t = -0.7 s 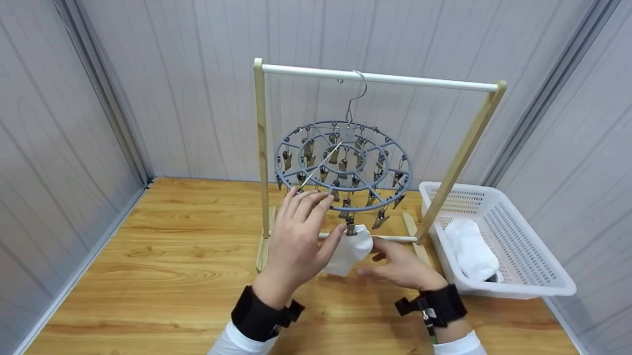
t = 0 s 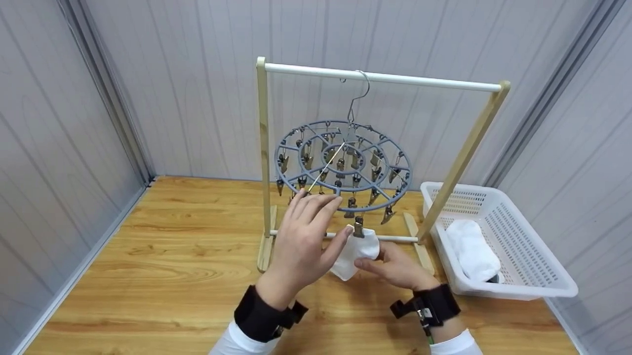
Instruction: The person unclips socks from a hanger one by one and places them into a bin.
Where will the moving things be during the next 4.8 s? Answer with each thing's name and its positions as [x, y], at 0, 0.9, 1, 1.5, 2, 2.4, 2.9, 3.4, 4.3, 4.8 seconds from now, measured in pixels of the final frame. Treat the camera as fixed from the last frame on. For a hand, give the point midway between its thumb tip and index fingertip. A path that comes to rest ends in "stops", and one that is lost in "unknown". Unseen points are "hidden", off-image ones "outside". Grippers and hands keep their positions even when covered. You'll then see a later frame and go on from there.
white sock: [354, 253] [354, 264] [354, 265] [355, 265] [354, 267] [351, 268] [350, 268] [350, 268] [361, 267] [384, 256]
left hand: [342, 211] [349, 220] [352, 223] [353, 227] [352, 223] [352, 219] [354, 224] stops
right hand: [351, 255] [356, 255] [355, 256] [354, 254] [352, 255] [353, 259] [352, 258] [352, 257] [362, 258] [388, 248]

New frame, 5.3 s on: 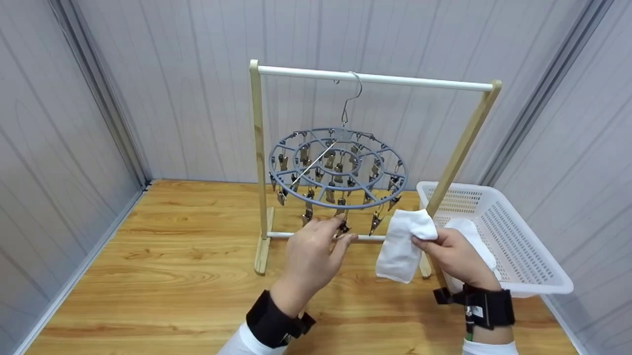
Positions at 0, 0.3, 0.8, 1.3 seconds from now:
white sock: [402, 246] [405, 241] [416, 232] [452, 217]
left hand: [347, 223] [344, 221] [329, 203] [331, 206]
right hand: [407, 239] [411, 232] [423, 223] [461, 205]

